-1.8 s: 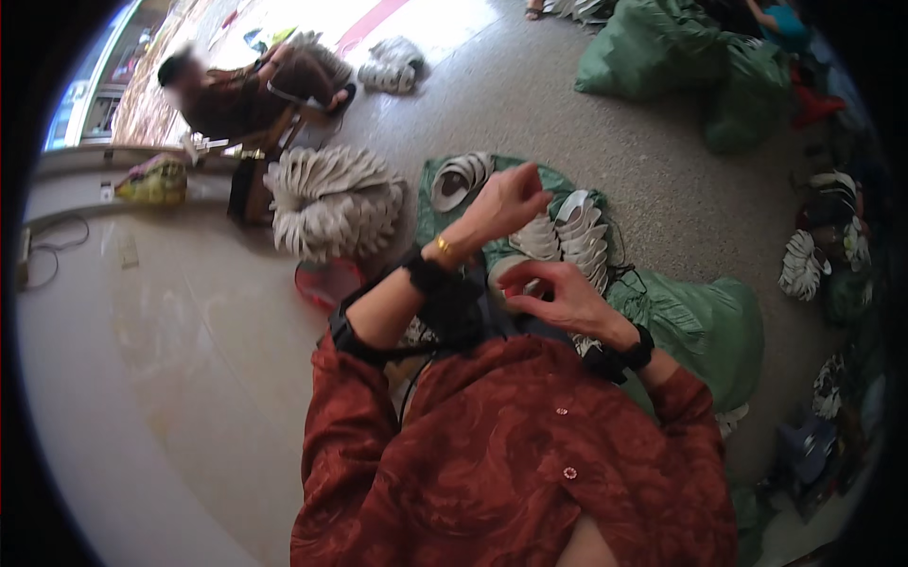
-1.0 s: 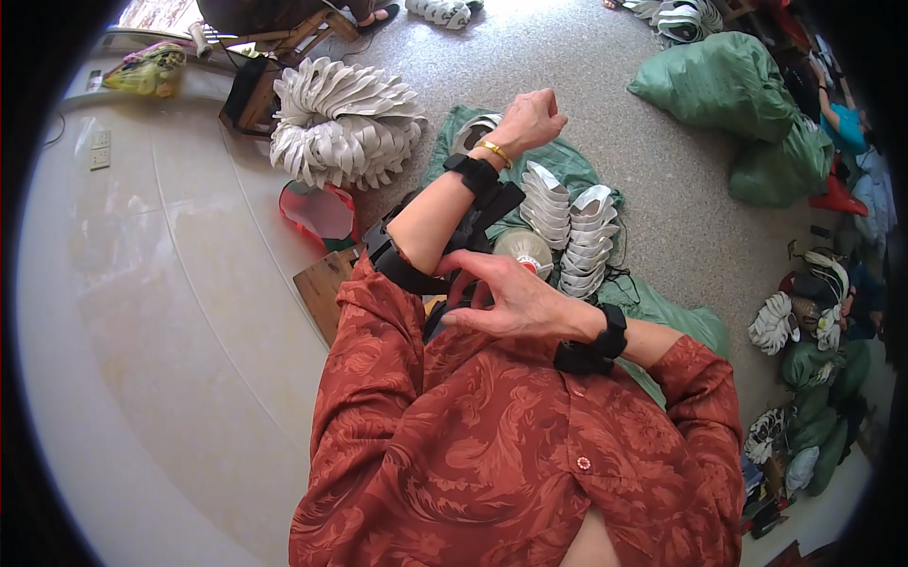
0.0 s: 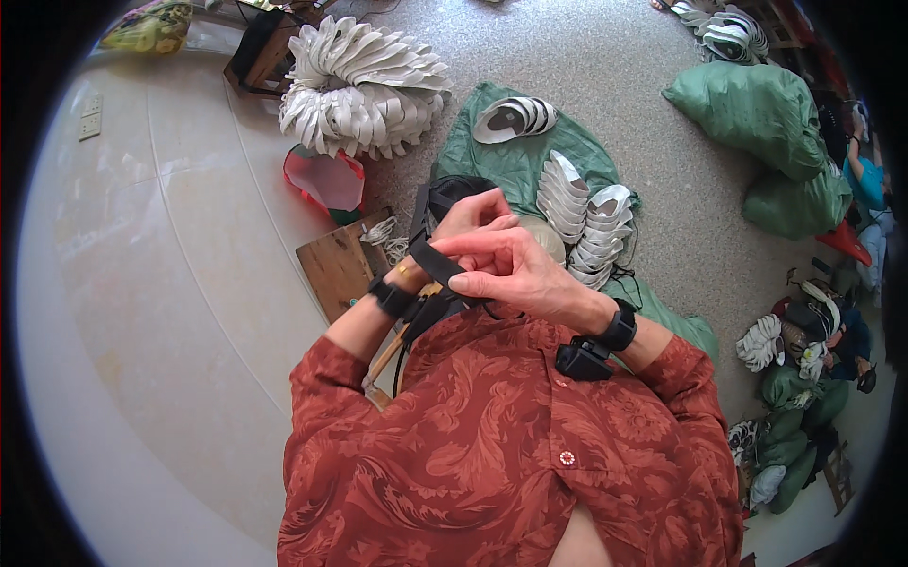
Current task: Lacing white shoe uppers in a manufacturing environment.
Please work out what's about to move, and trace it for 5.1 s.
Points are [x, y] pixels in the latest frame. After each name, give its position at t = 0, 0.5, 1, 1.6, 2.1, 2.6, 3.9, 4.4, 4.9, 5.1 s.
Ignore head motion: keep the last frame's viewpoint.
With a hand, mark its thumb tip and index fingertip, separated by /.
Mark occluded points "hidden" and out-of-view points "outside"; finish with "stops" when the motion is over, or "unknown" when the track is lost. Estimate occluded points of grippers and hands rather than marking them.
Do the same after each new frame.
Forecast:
black pouch with strap: [457, 197] [478, 228] [479, 301] [380, 294] [352, 279] [318, 281] [317, 288] [320, 290] [323, 292] [335, 292]
left hand: [518, 221]/[507, 222] [391, 254]/[420, 252] [331, 283]/[345, 295] [263, 286]/[264, 293] [255, 301]/[256, 298] [243, 318]/[245, 315] [282, 318]/[284, 325] [312, 323]/[313, 329] [333, 311]/[315, 324] [364, 326]/[356, 334]
right hand: [454, 284]/[433, 251] [450, 317]/[424, 269] [559, 311]/[545, 284] [614, 317]/[609, 306] [615, 300]/[612, 290] [600, 287]/[595, 278] [613, 295]/[609, 287] [618, 306]/[615, 298] [627, 312]/[624, 305] [624, 320]/[621, 313]

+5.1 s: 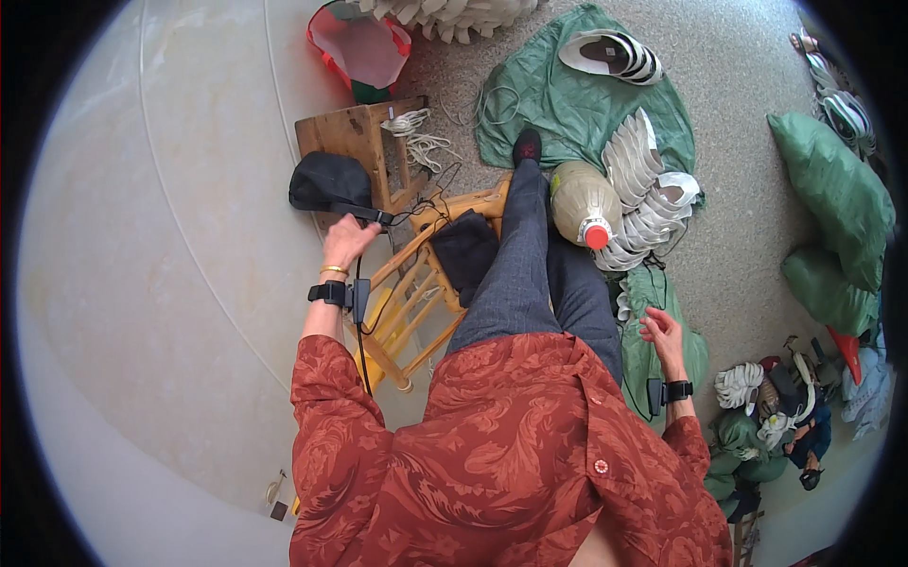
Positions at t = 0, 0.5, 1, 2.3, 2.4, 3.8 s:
left hand: [369, 227]/[357, 233] [382, 247]/[377, 251] [372, 255]/[364, 262] [397, 245]/[400, 229] [397, 249]/[402, 230] [434, 257]/[427, 247]
right hand: [647, 319]/[646, 308] [634, 339]/[633, 331] [639, 326]/[636, 318] [527, 330]/[529, 320] [524, 326]/[528, 317] [477, 360]/[477, 340]

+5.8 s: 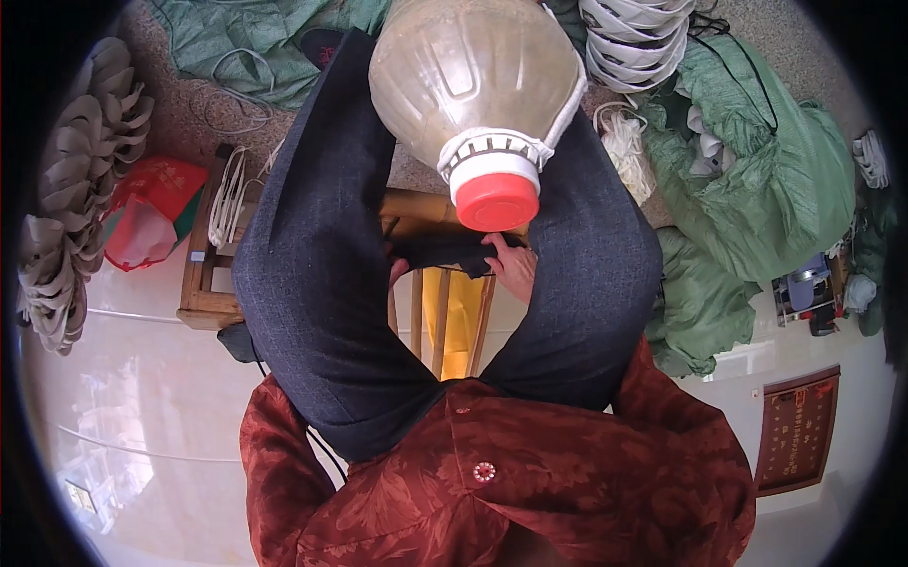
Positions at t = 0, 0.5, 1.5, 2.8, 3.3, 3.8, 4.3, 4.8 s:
large plastic jug with red cap: [475, 99] [475, 99] [475, 99] [475, 99] [475, 99] [475, 99] [475, 99] [471, 72]
dark folded seat cloth: [444, 251] [445, 246] [417, 243] hidden hidden hidden hidden hidden
left hand: [371, 268]/[371, 256] [368, 259]/[368, 248] [340, 287]/[339, 279] [310, 231]/[310, 221] [266, 187]/[272, 175] [201, 305]/[202, 303] [307, 296]/[283, 306] unknown
right hand: [493, 259]/[490, 240] [493, 253]/[494, 230] [517, 284]/[514, 273] [527, 228]/[524, 216] [539, 242]/[535, 231] [634, 265]/[644, 257] [557, 260]/[583, 243] [531, 157]/[553, 107]

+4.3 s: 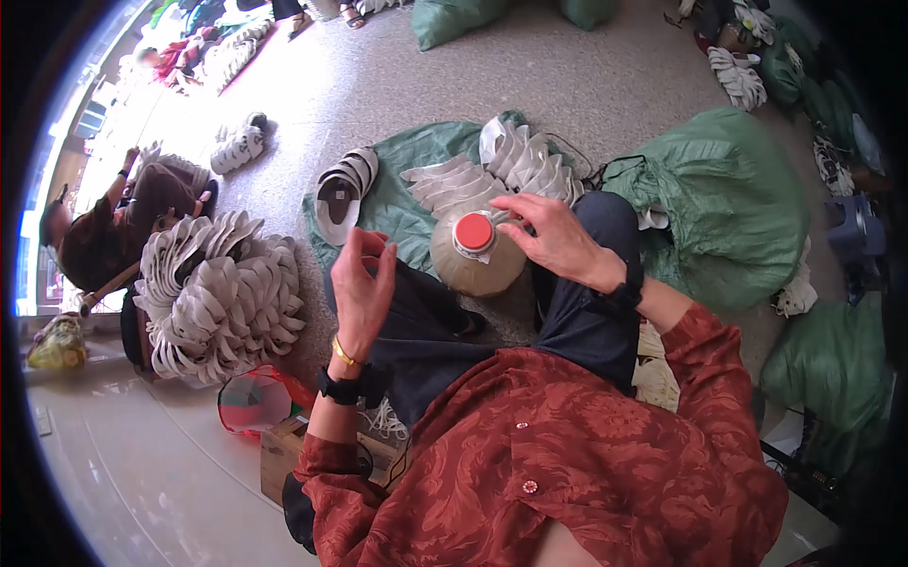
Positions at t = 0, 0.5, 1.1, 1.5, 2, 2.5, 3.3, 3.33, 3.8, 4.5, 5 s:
short stack of white shoe uppers: [345, 193] [345, 193] [346, 193] [342, 193] [341, 154] [390, 143] [448, 192] [447, 192] [450, 182] [457, 172] [487, 177]
left hand: [390, 245]/[379, 245] [326, 216]/[318, 226] [372, 200]/[342, 199] [366, 185]/[344, 185] [360, 163]/[341, 152] [420, 180]/[409, 151] [408, 198]/[404, 173] [408, 199]/[403, 174] [420, 200]/[412, 172] [414, 186]/[415, 157] [451, 220]/[459, 186]
right hand: [504, 227]/[495, 203] [489, 228]/[485, 208] [506, 197]/[498, 190] [514, 193]/[506, 187] [504, 189]/[495, 174] [503, 123]/[483, 130] [501, 199]/[499, 160] [500, 201]/[499, 161] [500, 202]/[503, 156] [499, 185]/[501, 145] [519, 206]/[513, 137]

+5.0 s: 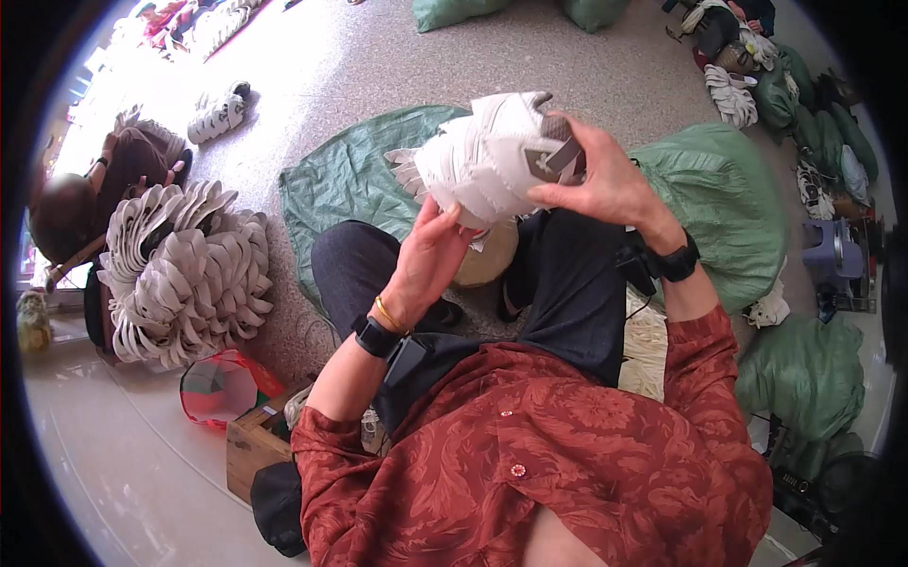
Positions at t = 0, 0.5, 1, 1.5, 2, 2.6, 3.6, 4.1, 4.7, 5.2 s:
short stack of white shoe uppers: [495, 160] [487, 168] [465, 203] [475, 204] [478, 209] [471, 206] [478, 217] [475, 219] [476, 217] [479, 210]
flat white shoelace: hidden hidden hidden hidden hidden hidden hidden hidden [613, 316] [611, 268]
left hand: [455, 201]/[462, 167] [466, 229]/[468, 194] [460, 272]/[461, 267] [453, 242]/[440, 221] [449, 244]/[444, 224] [459, 255]/[457, 236] [454, 237]/[439, 233] [454, 239]/[438, 235] [456, 238]/[442, 235] [461, 249]/[449, 241]
right hand: [533, 192]/[532, 121] [533, 219]/[522, 151] [501, 258]/[485, 244] [493, 274]/[481, 260] [502, 249]/[506, 208] [501, 247]/[504, 217] [584, 250]/[587, 235] [601, 330]/[605, 328] [613, 314]/[609, 316] [622, 245]/[619, 249]

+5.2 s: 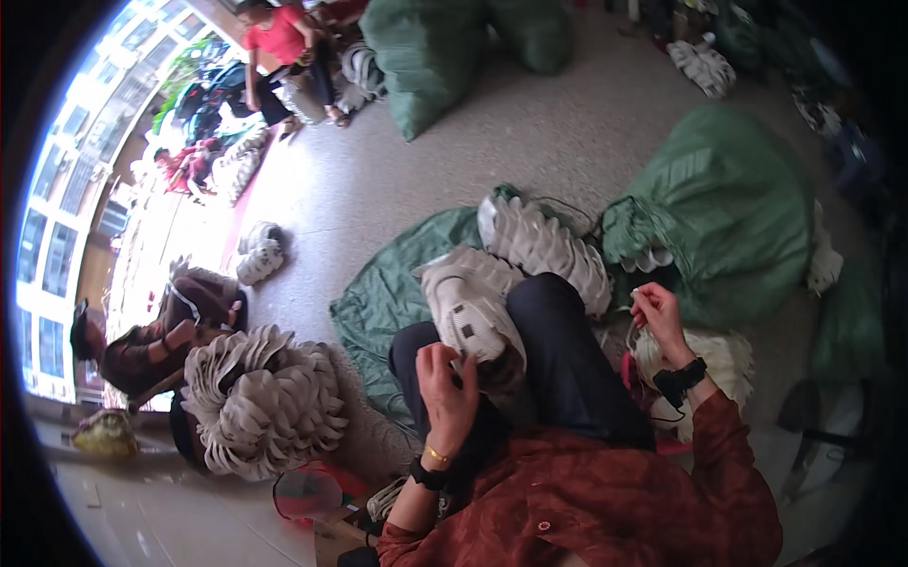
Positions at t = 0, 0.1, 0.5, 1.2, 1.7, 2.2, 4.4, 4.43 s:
flat white shoelace: [631, 319] [615, 291] [486, 314] [536, 341] [539, 306] [555, 312] [497, 339] [499, 340]
left hand: [469, 359]/[455, 357] [470, 358]/[455, 356] [477, 335]/[467, 321] [488, 375]/[508, 394] [388, 386]/[414, 414] [405, 385]/[436, 398] [473, 344]/[458, 335] [473, 344]/[458, 335]
right hand: [636, 292]/[634, 297] [619, 269]/[618, 273] [504, 322]/[497, 317] [592, 303]/[588, 303] [668, 225]/[664, 230] [686, 235]/[684, 242] [510, 341]/[505, 334] [510, 341]/[506, 335]

